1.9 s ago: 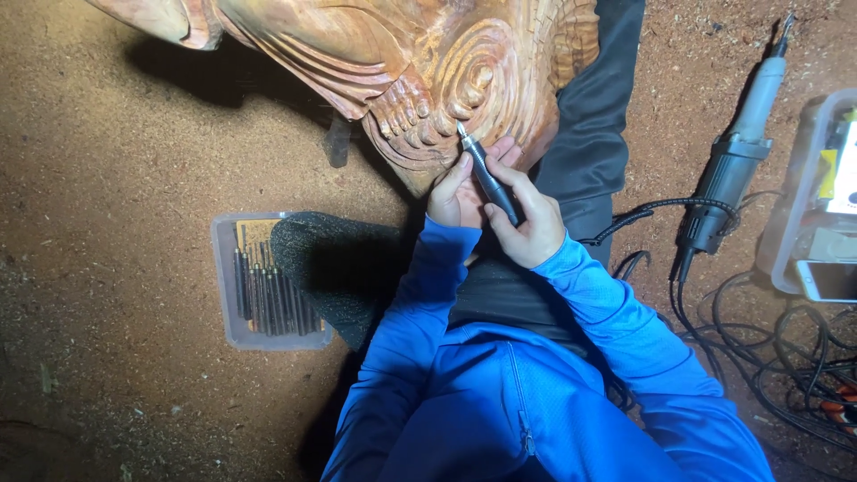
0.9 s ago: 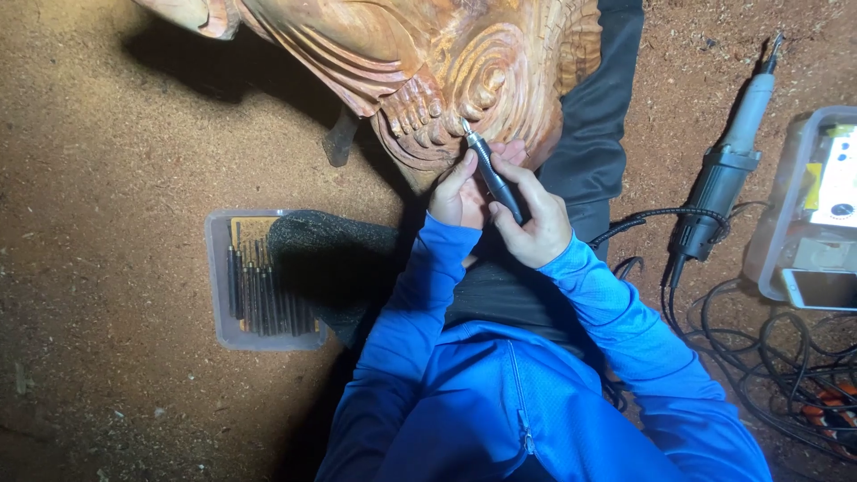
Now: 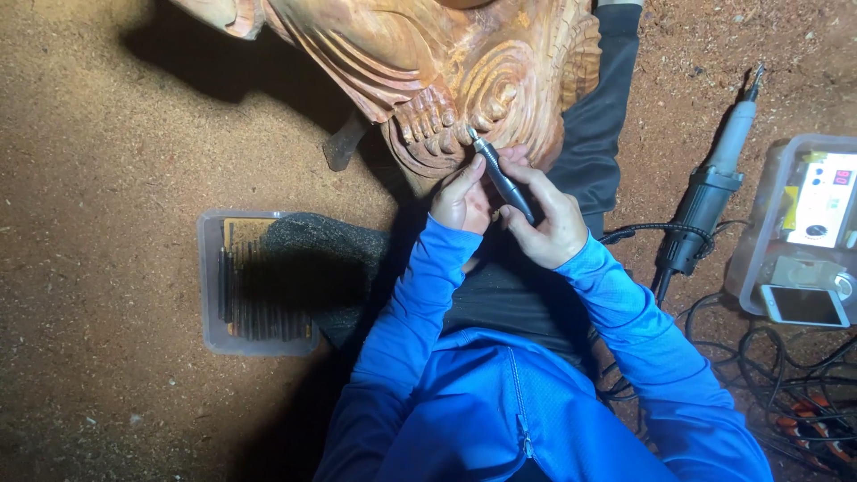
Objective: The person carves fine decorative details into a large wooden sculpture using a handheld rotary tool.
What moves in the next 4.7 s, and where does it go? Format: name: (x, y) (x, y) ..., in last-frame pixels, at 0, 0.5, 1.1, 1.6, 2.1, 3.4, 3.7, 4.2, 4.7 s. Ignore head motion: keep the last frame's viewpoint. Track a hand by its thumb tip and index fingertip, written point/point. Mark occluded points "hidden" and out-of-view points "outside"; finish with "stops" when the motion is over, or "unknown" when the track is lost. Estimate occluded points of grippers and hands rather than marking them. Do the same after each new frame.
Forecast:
black pen-style rotary tool: (501, 179) (567, 199) (545, 214) (477, 206) (470, 191) (489, 192) (490, 190) (483, 212) (447, 211)
left hand: (478, 152)/(508, 144) (511, 240)/(516, 244) (489, 308)/(523, 309) (469, 179)/(479, 181) (460, 161)/(473, 160) (475, 174)/(480, 161) (480, 172)/(485, 158) (470, 189)/(493, 176) (431, 199)/(448, 195)
right hand: (503, 206)/(499, 162) (559, 233)/(583, 182) (533, 244)/(560, 193) (479, 244)/(487, 181) (473, 229)/(477, 164) (498, 228)/(489, 169) (501, 225)/(491, 169) (483, 250)/(480, 191) (589, 452)/(576, 471)

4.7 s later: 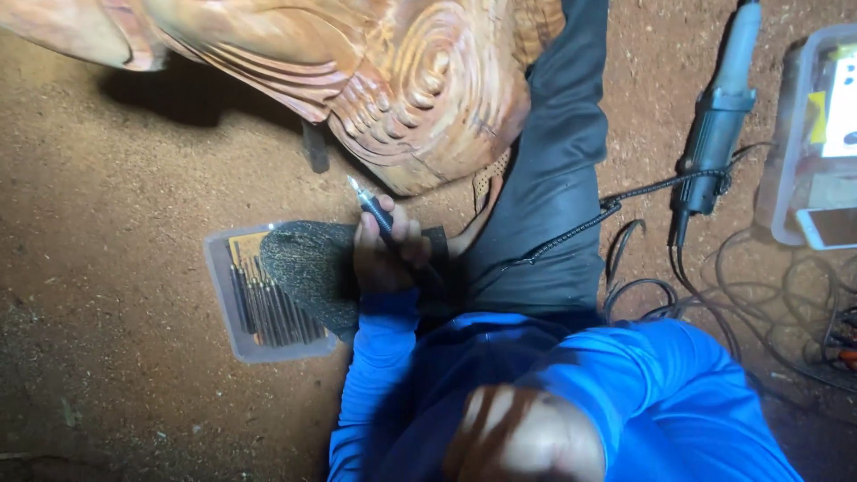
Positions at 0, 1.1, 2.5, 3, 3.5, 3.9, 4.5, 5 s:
black pen-style rotary tool: (384, 224) (446, 191) (438, 224) (403, 200) (374, 190) (384, 189) (363, 204) (342, 210)
left hand: (364, 216)/(384, 207) (433, 164)/(451, 164) (428, 190)/(446, 173) (387, 148)/(397, 142) (359, 137)/(366, 125) (370, 137)/(383, 134) (349, 153)/(359, 148) (327, 155)/(338, 166)
right hand: (491, 480)/outside (442, 219)/(434, 169) (436, 258)/(444, 197) (413, 231)/(414, 161) (389, 222)/(380, 149) (385, 223)/(376, 149) (371, 237)/(378, 165) (340, 239)/(361, 170)

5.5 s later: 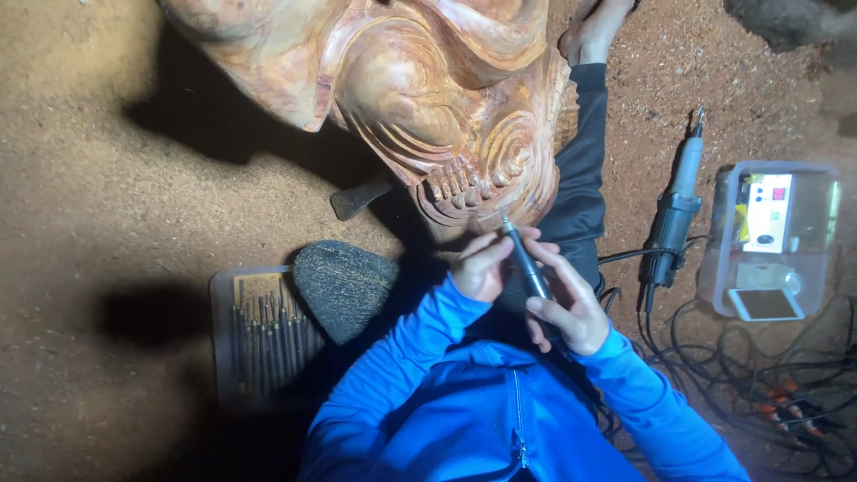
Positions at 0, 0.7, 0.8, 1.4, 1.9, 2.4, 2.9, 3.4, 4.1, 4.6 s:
black pen-style rotary tool: (525, 265) (536, 226) (535, 226) (553, 222) (554, 214) (555, 212) (557, 201) (556, 189) stops
left hand: (515, 239)/(538, 230) (535, 202)/(538, 189) (534, 202)/(538, 190) (544, 192)/(553, 189) (546, 186)/(551, 184) (541, 179)/(545, 176) (540, 173)/(544, 167) (535, 162)/(537, 162) (544, 165)/(546, 164) (545, 167)/(545, 167)
right hand: (533, 304)/(530, 240) (529, 260)/(533, 216) (527, 261)/(531, 218) (547, 251)/(549, 207) (553, 243)/(555, 200) (553, 238)/(554, 192) (559, 229)/(553, 181) (560, 211)/(549, 162) (563, 214)/(552, 166) (564, 216)/(554, 169)

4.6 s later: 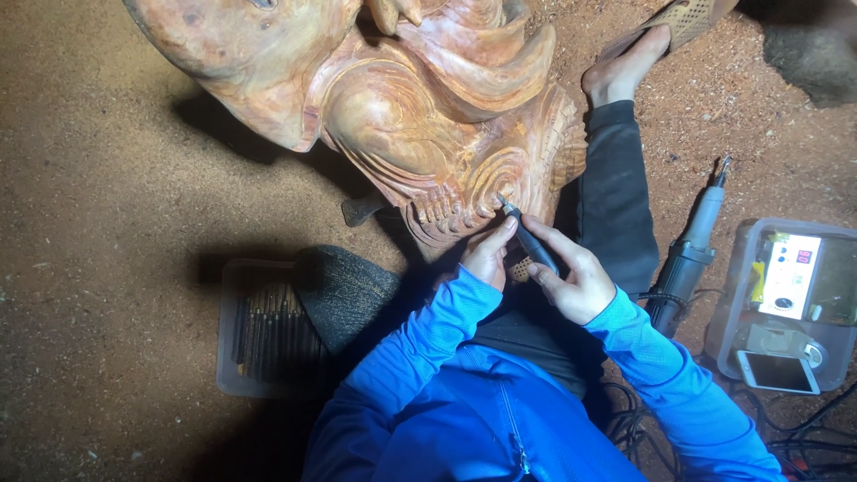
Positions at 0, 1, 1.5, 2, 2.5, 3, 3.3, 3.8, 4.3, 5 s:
black pen-style rotary tool: (532, 244) (524, 242) (530, 242) (531, 244) (531, 251) (533, 244) (543, 243) (550, 237) (553, 233) (512, 261)
left hand: (517, 217)/(521, 216) (517, 214)/(522, 211) (527, 211)/(527, 208) (524, 214)/(525, 210) (520, 226)/(523, 217) (513, 222)/(519, 212) (516, 222)/(525, 212) (521, 222)/(530, 209) (521, 221)/(530, 209) (502, 240)/(510, 226)
right hand: (530, 267)/(524, 221) (522, 270)/(516, 222) (527, 269)/(523, 223) (526, 271)/(524, 226) (527, 271)/(524, 233) (532, 268)/(518, 232) (546, 265)/(523, 230) (557, 255)/(529, 225) (568, 250)/(536, 223) (509, 286)/(508, 245)

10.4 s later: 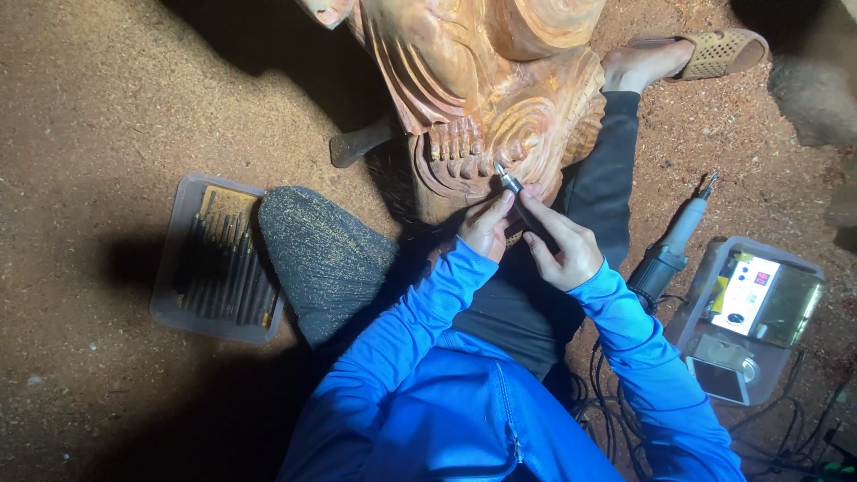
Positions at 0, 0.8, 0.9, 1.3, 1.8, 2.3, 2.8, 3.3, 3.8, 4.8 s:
black pen-style rotary tool: (530, 210) (536, 213) (537, 213) (536, 213) (536, 213) (528, 214) (511, 219) stops
right hand: (527, 234)/(521, 198) (533, 231)/(527, 195) (534, 230)/(526, 194) (534, 232)/(527, 196) (534, 231)/(528, 195) (523, 241)/(525, 200) (502, 239)/(524, 204) (502, 238)/(526, 205) (501, 236)/(526, 204) (493, 240)/(517, 208)

